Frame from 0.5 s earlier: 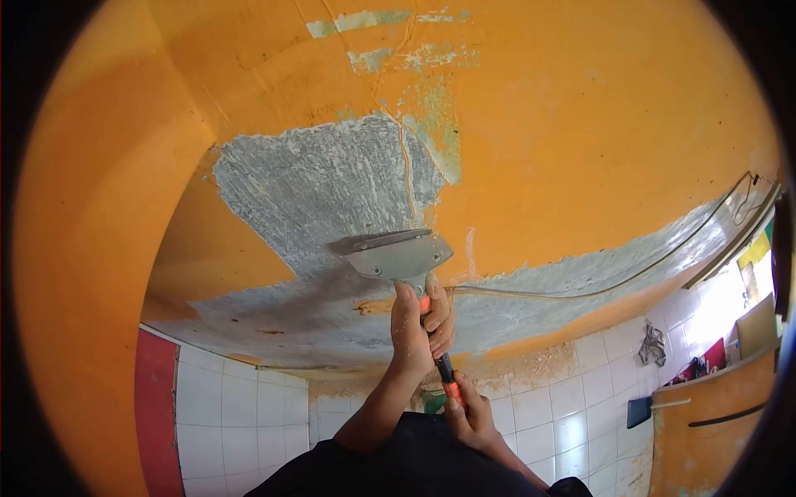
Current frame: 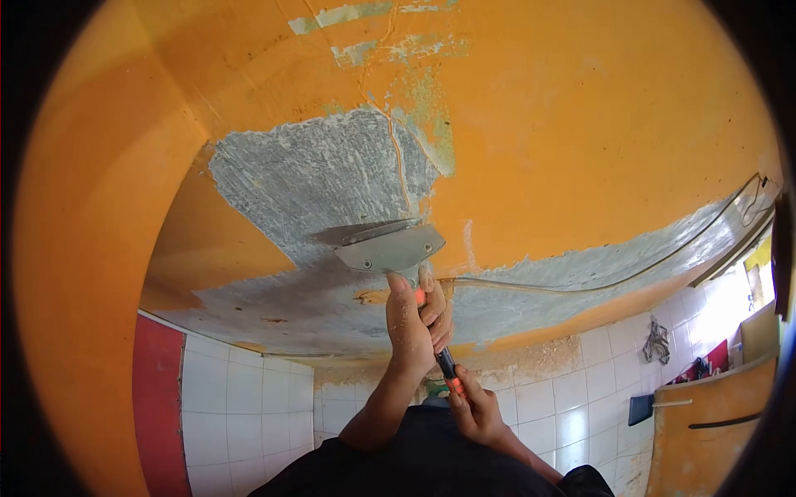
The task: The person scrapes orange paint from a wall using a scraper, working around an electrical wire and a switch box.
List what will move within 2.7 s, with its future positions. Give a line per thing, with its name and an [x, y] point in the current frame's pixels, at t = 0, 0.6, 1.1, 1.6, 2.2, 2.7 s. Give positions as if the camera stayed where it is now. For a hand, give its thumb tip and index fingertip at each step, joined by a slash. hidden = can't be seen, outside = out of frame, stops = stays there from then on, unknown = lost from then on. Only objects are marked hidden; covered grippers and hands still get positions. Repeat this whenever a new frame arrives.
metal paint scraper with black and orange handle: [407, 270] [407, 265] [402, 263] [401, 256] [397, 260] [394, 256]
left hand: [387, 276]/[429, 291] [388, 272]/[424, 291] [382, 266]/[421, 289] [381, 262]/[423, 285] [377, 263]/[417, 286] [368, 260]/[416, 279]
right hand: [454, 399]/[458, 366] [442, 400]/[447, 369] [434, 399]/[441, 367] [432, 402]/[438, 368] [432, 398]/[437, 368] [440, 401]/[444, 368]

